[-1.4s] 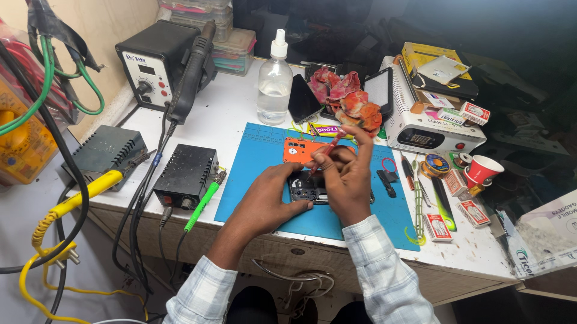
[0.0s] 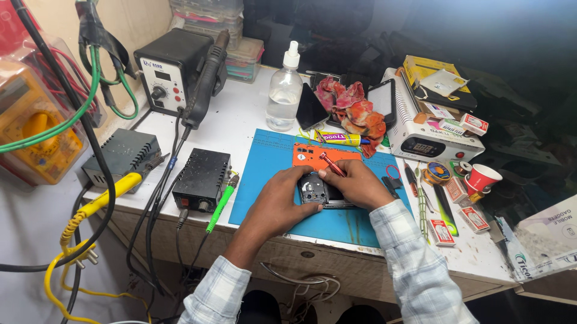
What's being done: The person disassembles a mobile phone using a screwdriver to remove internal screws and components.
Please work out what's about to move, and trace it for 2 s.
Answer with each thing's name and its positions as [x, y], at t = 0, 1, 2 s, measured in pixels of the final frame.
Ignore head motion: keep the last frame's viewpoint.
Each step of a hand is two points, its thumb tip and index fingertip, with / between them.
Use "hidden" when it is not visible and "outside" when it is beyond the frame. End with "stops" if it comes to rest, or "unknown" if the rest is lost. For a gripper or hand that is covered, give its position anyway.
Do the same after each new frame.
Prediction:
small red screwdriver: [333, 165] [352, 152] [464, 85]
black inner phone cover plate: [312, 189] [316, 160] [316, 160]
left hand: [319, 209]/[308, 168] [351, 214]/[360, 188] outside/[402, 302]
right hand: [321, 174]/[327, 183] [356, 156]/[342, 163] [449, 84]/[445, 89]

